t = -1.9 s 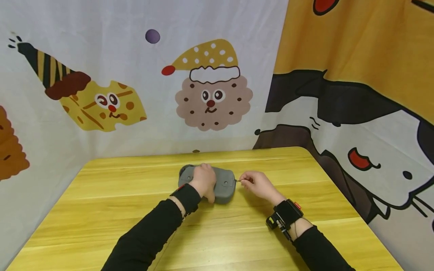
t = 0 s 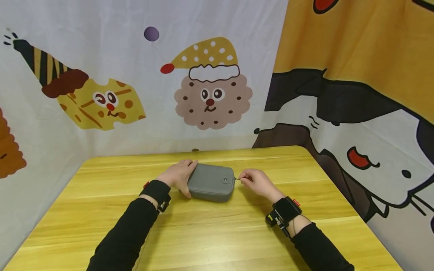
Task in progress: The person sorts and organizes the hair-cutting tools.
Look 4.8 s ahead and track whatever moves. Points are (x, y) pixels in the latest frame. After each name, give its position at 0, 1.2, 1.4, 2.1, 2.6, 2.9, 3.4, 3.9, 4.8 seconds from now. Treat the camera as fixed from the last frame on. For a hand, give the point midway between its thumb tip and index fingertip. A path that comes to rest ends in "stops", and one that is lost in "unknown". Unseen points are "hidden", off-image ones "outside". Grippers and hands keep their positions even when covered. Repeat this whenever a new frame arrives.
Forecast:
right hand: (241, 181) (240, 191) (239, 192) (236, 197) (235, 198) (234, 199) (231, 201) (224, 202) (221, 201)

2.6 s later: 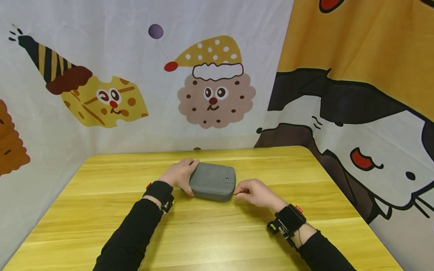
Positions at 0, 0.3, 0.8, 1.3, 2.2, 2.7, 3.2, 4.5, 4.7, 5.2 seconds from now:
right hand: (237, 197) (236, 198) (233, 201) (226, 201) (223, 200) (223, 199) (213, 199) (201, 198) stops

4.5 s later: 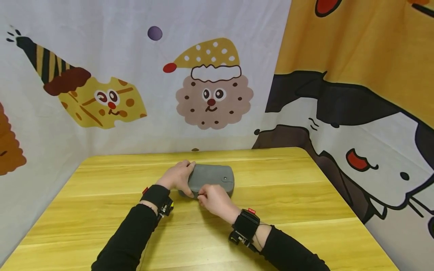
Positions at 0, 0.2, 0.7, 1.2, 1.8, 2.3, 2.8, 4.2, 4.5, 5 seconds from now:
left hand: (196, 179) (196, 179) (196, 179) (196, 179) (196, 179) (196, 179) (198, 179) (191, 178) (192, 185) (198, 192)
right hand: (199, 199) (199, 199) (198, 198) (202, 191) (207, 180) (205, 181) (206, 180) (212, 174) stops

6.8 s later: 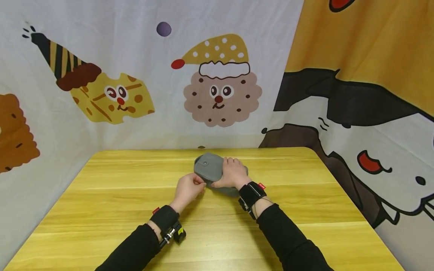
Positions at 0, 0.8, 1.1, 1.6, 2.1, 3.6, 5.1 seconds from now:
left hand: (205, 185) (201, 186) (199, 184) (192, 180) (189, 178) (187, 180) (190, 173)

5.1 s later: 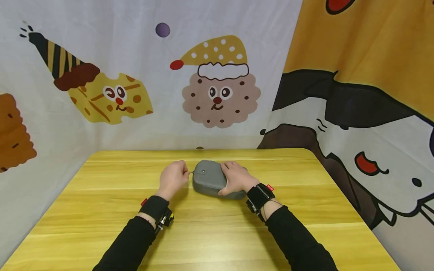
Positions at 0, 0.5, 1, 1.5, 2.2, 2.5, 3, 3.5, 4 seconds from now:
left hand: (188, 174) (191, 169) (192, 171) (195, 170) (200, 166) (202, 165) (203, 164) (197, 164) (191, 172)

